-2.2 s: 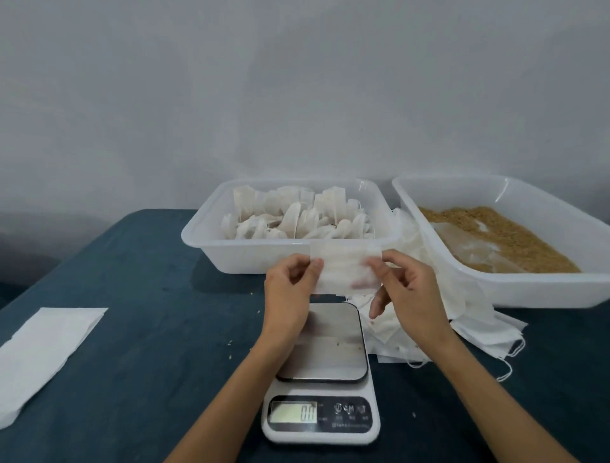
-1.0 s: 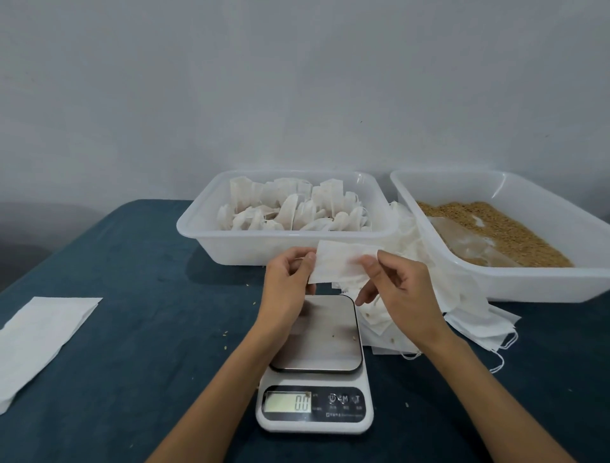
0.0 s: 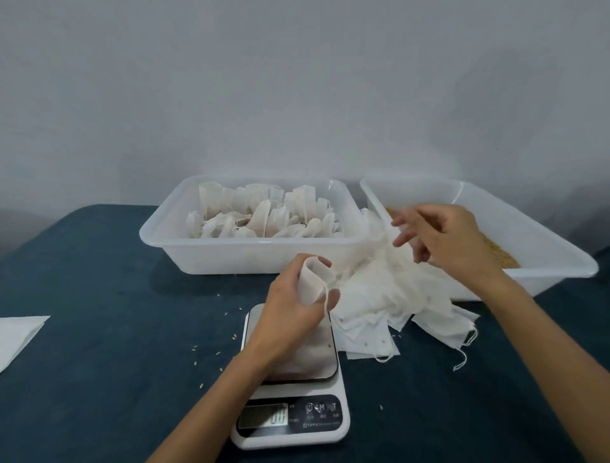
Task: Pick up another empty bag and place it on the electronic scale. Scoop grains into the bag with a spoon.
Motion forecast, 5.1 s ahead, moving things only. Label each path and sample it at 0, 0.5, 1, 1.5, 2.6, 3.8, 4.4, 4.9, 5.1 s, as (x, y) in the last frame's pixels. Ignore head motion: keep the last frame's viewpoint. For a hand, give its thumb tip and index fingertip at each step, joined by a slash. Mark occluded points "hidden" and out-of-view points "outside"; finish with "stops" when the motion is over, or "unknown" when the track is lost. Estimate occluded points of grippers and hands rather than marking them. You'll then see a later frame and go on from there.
white drawstring filter bag: (315, 283) (310, 280) (308, 280) (307, 280) (306, 278) (305, 278) (307, 279) (309, 281) (303, 279)
clear plastic scoop: (431, 245) (431, 244) (469, 233) (480, 242) (459, 260) (458, 261) (450, 234) (410, 227) (376, 237)
right hand: (404, 207)/(396, 225) (458, 266)/(465, 264) (497, 261)/(502, 247) (511, 256)/(511, 247) (486, 265)/(471, 272) (484, 269)/(472, 273) (481, 251)/(474, 234) (442, 240)/(434, 228) (410, 245)/(399, 232)

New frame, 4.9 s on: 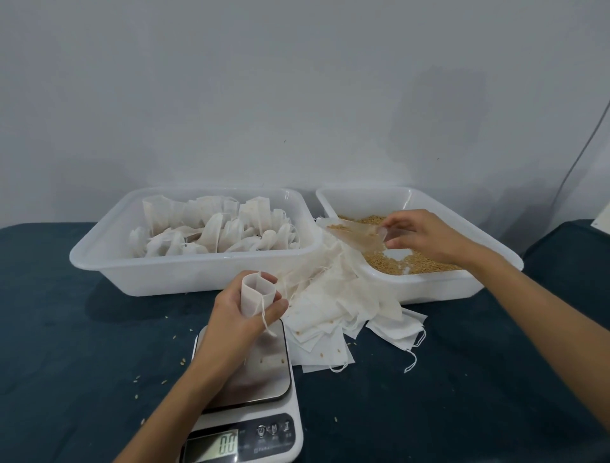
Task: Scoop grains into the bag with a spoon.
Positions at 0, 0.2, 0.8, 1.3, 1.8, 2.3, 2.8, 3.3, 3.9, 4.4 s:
white drawstring filter bag: (256, 297) (251, 295) (254, 301) (260, 308) (260, 309) (262, 309) (261, 309) stops
clear plastic scoop: (357, 236) (324, 248) (307, 263) (301, 269) (299, 270) stops
right hand: (388, 246)/(381, 235) (357, 254)/(346, 242) (347, 255)/(330, 238) (341, 255)/(322, 239) stops

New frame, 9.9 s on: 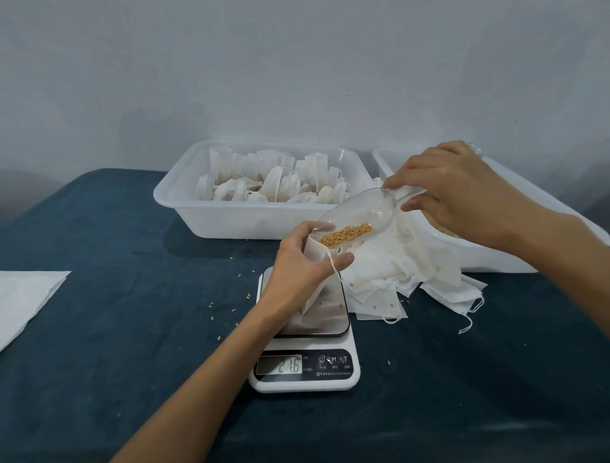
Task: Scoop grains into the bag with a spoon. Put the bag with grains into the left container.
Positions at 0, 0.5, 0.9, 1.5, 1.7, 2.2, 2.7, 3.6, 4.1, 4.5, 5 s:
white drawstring filter bag: (317, 258) (318, 258) (319, 259) (319, 260) (318, 262) (319, 268) (323, 268) (251, 165) (261, 161) stops
clear plastic scoop: (356, 220) (360, 222) (360, 219) (360, 222) (362, 223) (442, 192) (444, 220) (451, 230) stops
left hand: (351, 257)/(336, 228) (351, 257)/(336, 230) (349, 259)/(335, 230) (351, 257)/(336, 229) (350, 256)/(337, 228) (348, 255)/(341, 240) (333, 235)/(342, 239) (240, 154)/(247, 161) (265, 160)/(252, 155) (389, 226)/(382, 233) (376, 246)/(367, 244)
right hand: (408, 205)/(390, 186) (411, 209)/(393, 190) (411, 203)/(394, 185) (408, 209)/(392, 190) (409, 220)/(395, 203) (461, 212)/(471, 202) (473, 234)/(473, 225) (395, 206)/(388, 206) (409, 198)/(402, 197) (416, 198)/(409, 196) (417, 196)/(410, 195)

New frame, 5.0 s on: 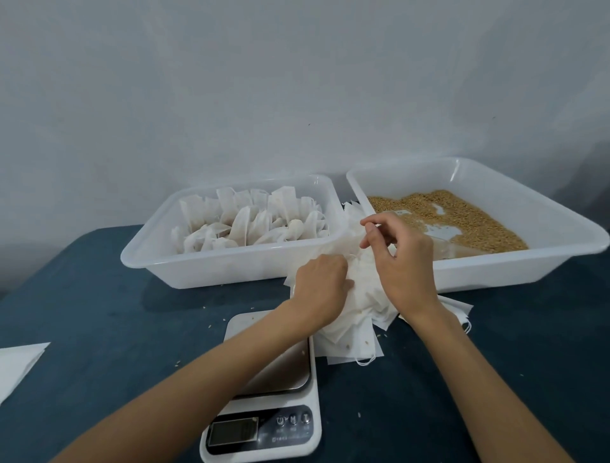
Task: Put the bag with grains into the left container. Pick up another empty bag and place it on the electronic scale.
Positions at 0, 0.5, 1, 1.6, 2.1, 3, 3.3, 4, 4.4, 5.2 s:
white drawstring filter bag: (355, 284) (340, 282) (299, 257) (308, 273) (298, 274) (310, 310) (312, 306) (302, 286) (291, 278) (290, 278)
left hand: (348, 277)/(336, 277) (326, 260)/(325, 269) (275, 261)/(282, 269) (291, 283)/(286, 278) (306, 286)/(295, 288) (300, 284)/(303, 289) (298, 281)/(301, 288) (294, 281)/(296, 283) (300, 285)/(302, 284) (283, 277)/(286, 270)
right hand: (370, 224)/(363, 223) (370, 222)/(364, 221) (328, 245)/(328, 227) (312, 276)/(330, 282) (301, 290)/(308, 273) (301, 291)/(316, 295) (299, 288)/(321, 290) (304, 279)/(322, 279) (298, 275)/(294, 286) (310, 268)/(312, 274)

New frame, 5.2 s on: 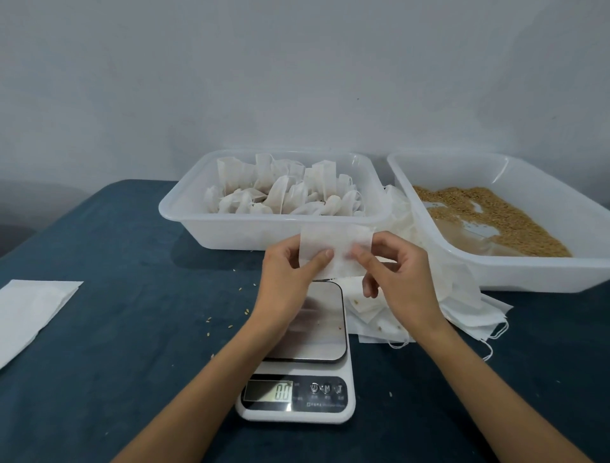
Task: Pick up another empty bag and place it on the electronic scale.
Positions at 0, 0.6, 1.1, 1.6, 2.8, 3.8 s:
clear plastic scoop: (469, 240) (469, 240) (469, 240) (469, 240) (462, 232) (427, 194)
white drawstring filter bag: (335, 251) (340, 251) (340, 250) (350, 253) (323, 247) (321, 246)
left hand: (327, 250)/(331, 244) (311, 243)/(320, 249) (311, 242)/(319, 252) (307, 236)/(317, 236) (351, 260)/(339, 251) (347, 260)/(339, 242)
right hand: (359, 244)/(358, 250) (349, 256)/(346, 258) (346, 255)/(368, 277) (368, 237)/(363, 262) (495, 255)/(500, 256) (440, 215)/(449, 210)

